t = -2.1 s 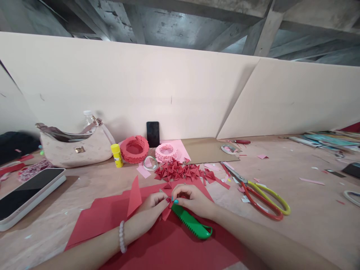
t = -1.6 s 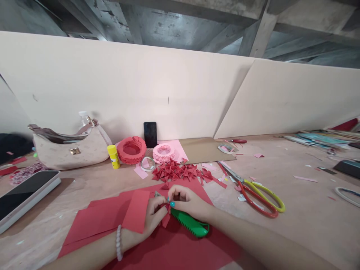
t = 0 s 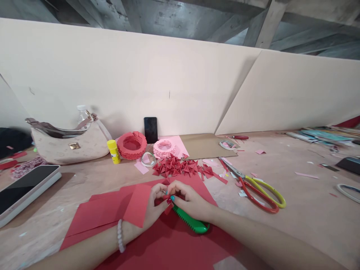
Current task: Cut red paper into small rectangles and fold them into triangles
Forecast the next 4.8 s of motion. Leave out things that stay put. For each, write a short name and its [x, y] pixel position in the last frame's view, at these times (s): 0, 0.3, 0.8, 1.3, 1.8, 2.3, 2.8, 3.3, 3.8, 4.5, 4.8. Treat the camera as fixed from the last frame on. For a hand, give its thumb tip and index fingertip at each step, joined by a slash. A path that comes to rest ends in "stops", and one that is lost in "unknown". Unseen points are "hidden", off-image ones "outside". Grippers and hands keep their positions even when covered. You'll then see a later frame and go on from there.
small folded red paper piece: [169, 202] [169, 198] [167, 194] stops
left hand: [173, 198]/[171, 194] [172, 197]/[169, 193] [168, 194]/[165, 194] [171, 193]/[167, 198] [171, 193]/[166, 197] [169, 193]/[167, 196] [169, 194]/[166, 195] [168, 192]/[166, 194] [171, 193]/[165, 196] [169, 191]/[163, 195] [168, 190]/[164, 195]
right hand: [173, 198]/[169, 197] [173, 188]/[169, 188] [173, 198]/[168, 192] [174, 197]/[170, 188] [173, 192]/[171, 188] [174, 191]/[172, 188] [171, 192]/[172, 189] [172, 188]/[171, 188] [172, 189]/[171, 189] [172, 189]/[172, 192] [176, 193]/[171, 195]

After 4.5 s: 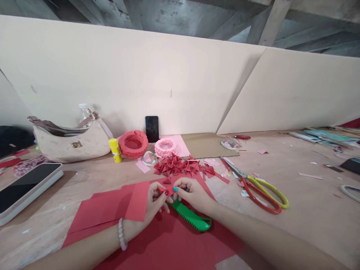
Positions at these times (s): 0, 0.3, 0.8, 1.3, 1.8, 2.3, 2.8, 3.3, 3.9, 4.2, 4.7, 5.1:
small folded red paper piece: [167, 191] [167, 191] [166, 194] [166, 194] [166, 192] [168, 193] [170, 197] [171, 197] [170, 192] [172, 192] [186, 167] hidden
left hand: [170, 191]/[165, 194] [170, 190]/[165, 195] [167, 190]/[165, 194] [173, 192]/[166, 195] [170, 190]/[167, 194] [173, 196]/[176, 200] [177, 202]/[181, 204] [177, 198]/[179, 200] [170, 194]/[172, 197] [168, 193]/[169, 201] [165, 187]/[165, 196] [159, 183]/[161, 184]
right hand: [173, 188]/[173, 191] [178, 192]/[173, 195] [179, 197]/[172, 201] [179, 201]/[171, 205] [177, 200]/[167, 202] [177, 195]/[169, 193] [176, 196]/[169, 190] [174, 194]/[172, 191] [172, 188]/[173, 188] [173, 190]/[176, 192] [189, 170]/[184, 171] [179, 189]/[170, 179]

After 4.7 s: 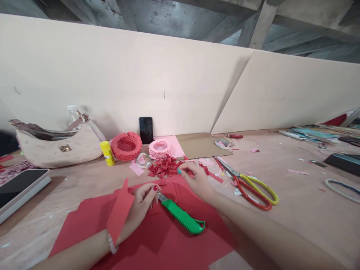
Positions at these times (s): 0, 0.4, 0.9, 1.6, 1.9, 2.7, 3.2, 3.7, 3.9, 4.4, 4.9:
green utility knife: [181, 215] [181, 215] [181, 215] [181, 215] [181, 217] [173, 212] [174, 212] [175, 212] [176, 211] [170, 210] [170, 210]
creased red paper strip: [120, 210] [120, 210] [120, 210] [120, 210] [120, 210] [120, 210] [120, 210] [120, 210] [120, 210] [143, 181] [123, 174]
long red paper strip: [175, 192] [175, 192] [175, 192] [170, 186] [172, 182] [170, 182] [172, 185] [173, 177] [174, 172] [172, 183] [172, 166]
left hand: [158, 190]/[159, 198] [152, 185]/[154, 187] [144, 180]/[145, 181] [152, 190]/[157, 184] [164, 216]/[175, 200] [159, 204]/[167, 198] [158, 204]/[166, 196] [166, 214]/[168, 205] [164, 210]/[163, 209] [156, 197]/[157, 197] [142, 183]/[151, 176]
right hand: [182, 171]/[177, 172] [172, 191]/[164, 180] [176, 186]/[171, 182] [180, 173]/[178, 174] [184, 168]/[182, 168] [182, 169]/[180, 165] [176, 182]/[173, 162] [182, 170]/[179, 163] [186, 165]/[183, 159] [180, 173]/[176, 164] [185, 171]/[185, 163]

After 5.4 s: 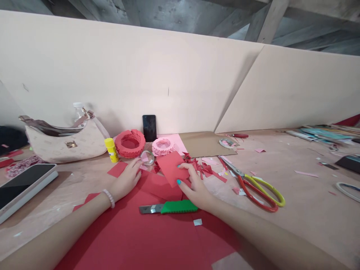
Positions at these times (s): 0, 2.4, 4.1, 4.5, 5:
creased red paper strip: [119, 170] [120, 179] stops
long red paper strip: [172, 169] [165, 189] [158, 214] [165, 228] [166, 222]
left hand: [141, 171]/[145, 163] [152, 193]/[161, 175] [166, 182]/[164, 185] [174, 192]/[174, 197] [176, 194]/[171, 201]

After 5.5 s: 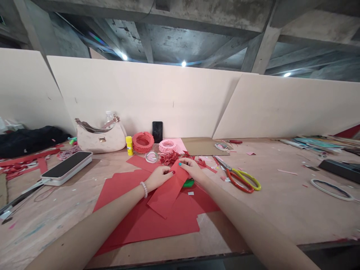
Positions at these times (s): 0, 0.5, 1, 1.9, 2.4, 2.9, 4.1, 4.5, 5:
long red paper strip: [168, 191] [168, 190] [168, 191] [168, 191] [167, 192] [167, 190] [165, 196] [161, 202] [160, 200]
left hand: [175, 172]/[171, 178] [175, 172]/[170, 179] [176, 173]/[168, 179] [176, 173]/[169, 179] [176, 174]/[168, 179] [174, 172]/[169, 178] [165, 165]/[165, 172] [170, 168]/[169, 175] [170, 169]/[170, 175]
right hand: [180, 164]/[177, 163] [178, 167]/[178, 168] [180, 164]/[178, 165] [181, 164]/[178, 165] [182, 164]/[180, 166] [181, 163]/[179, 164] [185, 170]/[186, 172] [179, 171]/[176, 173] [181, 173]/[179, 175]

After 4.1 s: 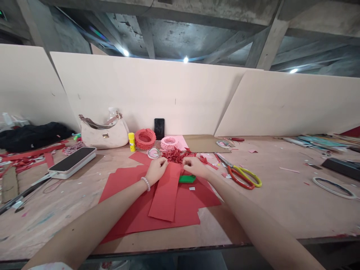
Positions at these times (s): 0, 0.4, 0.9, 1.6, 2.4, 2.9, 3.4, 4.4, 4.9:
long red paper strip: [166, 191] [163, 196] [162, 194] [168, 188] [176, 190] [177, 188] [177, 189] [176, 192] [182, 195]
left hand: [167, 161]/[167, 168] [172, 164]/[171, 171] [172, 164]/[172, 171] [167, 158]/[168, 164] [171, 159]/[171, 161] [173, 162]/[169, 150] [171, 162]/[174, 161] [169, 165]/[172, 166] [171, 166]/[173, 168]
right hand: [187, 166]/[188, 168] [181, 167]/[178, 169] [183, 169]/[181, 170] [179, 173]/[174, 159] [180, 164]/[177, 149] [180, 165]/[174, 157] [180, 163]/[176, 162] [188, 164]/[187, 167] [183, 165]/[181, 169]

